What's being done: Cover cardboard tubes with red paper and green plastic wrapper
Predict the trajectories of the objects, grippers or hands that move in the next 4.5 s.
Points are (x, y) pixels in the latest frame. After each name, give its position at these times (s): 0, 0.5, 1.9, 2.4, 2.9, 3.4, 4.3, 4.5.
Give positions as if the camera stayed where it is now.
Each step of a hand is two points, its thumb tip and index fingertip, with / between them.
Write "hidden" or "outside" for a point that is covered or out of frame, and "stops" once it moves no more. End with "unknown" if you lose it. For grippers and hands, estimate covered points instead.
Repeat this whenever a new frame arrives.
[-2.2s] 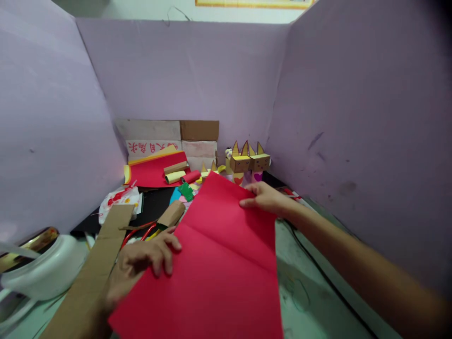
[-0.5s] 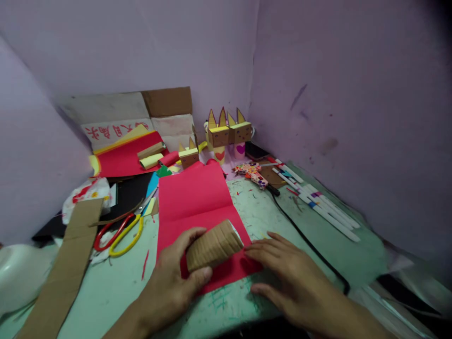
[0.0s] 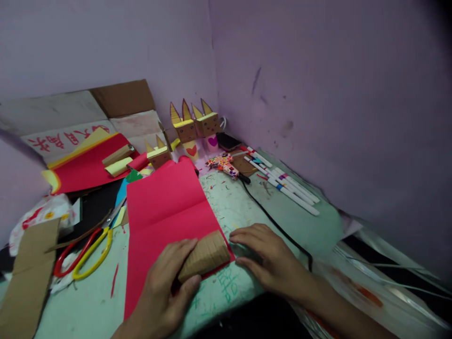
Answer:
brown cardboard tube: (205, 256) (206, 256) (206, 250) (203, 250) (200, 253) (203, 258) (203, 243) (202, 245)
left hand: (195, 275)/(196, 244) (195, 276)/(196, 242) (167, 291)/(178, 298) (183, 281)/(185, 297) (184, 279)/(177, 303) (188, 296)/(183, 309) (190, 274)/(198, 278) (192, 273)/(196, 278)
right hand: (236, 259)/(229, 244) (233, 265)/(228, 255) (230, 245)/(236, 257) (227, 245)/(234, 256) (220, 271)/(217, 263) (215, 276)/(220, 277) (216, 250)/(212, 240) (216, 255)/(212, 244)

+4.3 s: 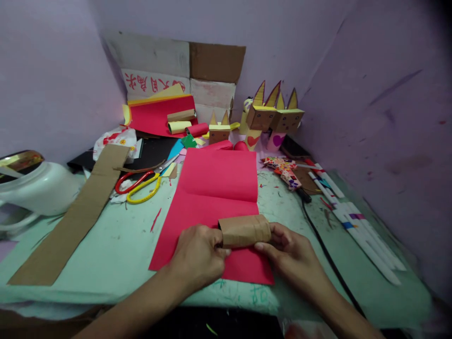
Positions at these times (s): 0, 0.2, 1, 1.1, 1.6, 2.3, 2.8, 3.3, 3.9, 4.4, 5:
brown cardboard tube: (244, 231) (244, 232) (241, 228) (240, 230) (241, 230) (242, 231) (242, 244) (248, 251) (249, 251) (251, 249) (255, 257)
left hand: (222, 251)/(226, 259) (225, 251)/(224, 257) (229, 237)/(208, 252) (233, 231)/(216, 246) (227, 248)/(221, 257) (238, 238)/(227, 250) (233, 256)/(219, 273) (235, 266)/(218, 287) (230, 268)/(219, 290) (230, 262)/(220, 274) (224, 267)/(221, 280)
right hand: (255, 245)/(252, 233) (256, 250)/(252, 237) (248, 237)/(250, 241) (251, 228)/(251, 235) (250, 238)/(251, 238) (261, 231)/(264, 249) (272, 296)/(271, 281) (284, 279)/(280, 287) (282, 268)/(281, 275) (281, 268)/(284, 260) (266, 272)/(263, 272)

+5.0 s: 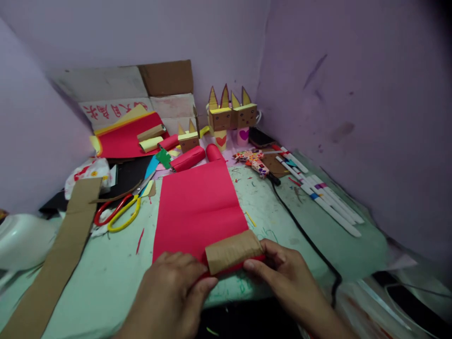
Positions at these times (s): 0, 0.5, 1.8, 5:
red paper sheet: (198, 213) (200, 223) (201, 216) (201, 218)
colorful patterned glue gun: (252, 161) (252, 161) (252, 161) (258, 145)
left hand: (203, 270)/(205, 283) (146, 299)/(167, 266) (205, 281)/(203, 264) (216, 274)/(209, 291)
right hand: (245, 262)/(244, 263) (247, 262)/(249, 265) (247, 261)/(247, 266) (257, 159)/(263, 155)

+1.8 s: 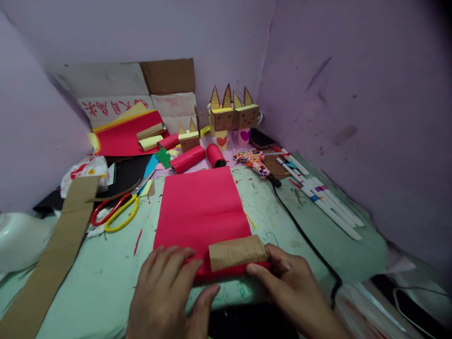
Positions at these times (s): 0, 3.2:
colorful patterned glue gun: (253, 162) (260, 146)
left hand: (205, 284)/(204, 266) (217, 276)/(209, 294)
right hand: (249, 263)/(248, 268) (259, 159)/(265, 156)

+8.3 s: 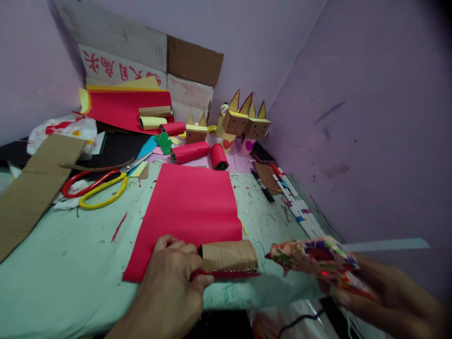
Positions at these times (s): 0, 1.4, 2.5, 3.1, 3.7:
colorful patterned glue gun: (319, 261) (252, 175) stops
left hand: (205, 273)/(200, 293) (204, 270)/(194, 292) (204, 274)/(192, 296) (204, 274)/(189, 297) (204, 275)/(187, 294)
right hand: (329, 285)/(311, 258) (252, 290)/(262, 229) (241, 275)/(243, 229) stops

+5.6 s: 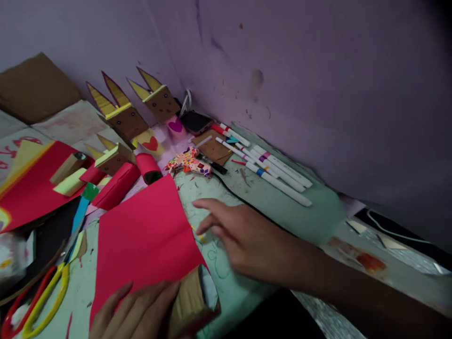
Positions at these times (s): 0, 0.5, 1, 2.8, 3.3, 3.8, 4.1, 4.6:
red paper sheet: hidden (148, 239) (140, 232) (165, 266) (166, 265) (146, 269) (145, 268) (149, 265)
brown cardboard tube: hidden hidden (178, 286) hidden hidden (160, 293) (158, 284) (163, 279)
right hand: (216, 238)/(189, 209) (194, 226)/(172, 220) (172, 310)/(150, 249) unknown

